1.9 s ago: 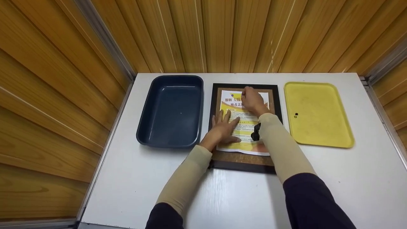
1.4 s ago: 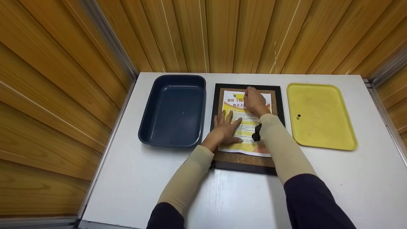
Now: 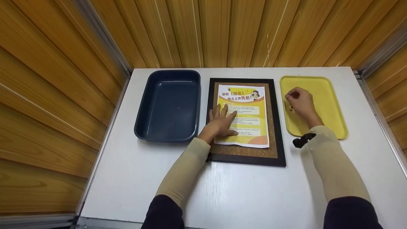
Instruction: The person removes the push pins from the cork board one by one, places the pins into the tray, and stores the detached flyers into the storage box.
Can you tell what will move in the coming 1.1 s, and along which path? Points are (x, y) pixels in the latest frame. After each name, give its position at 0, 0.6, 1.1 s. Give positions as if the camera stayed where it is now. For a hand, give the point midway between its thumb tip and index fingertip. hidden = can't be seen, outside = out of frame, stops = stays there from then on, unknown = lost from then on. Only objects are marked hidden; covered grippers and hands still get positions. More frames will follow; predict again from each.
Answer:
right hand: (289, 98) (296, 100) (262, 95)

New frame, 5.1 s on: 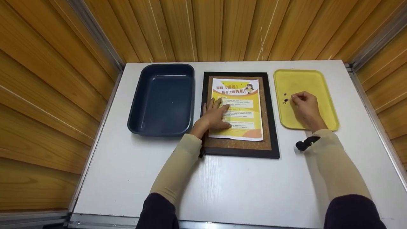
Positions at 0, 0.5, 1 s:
left hand: (233, 116) (222, 97) (219, 103)
right hand: (296, 98) (271, 105) (264, 113)

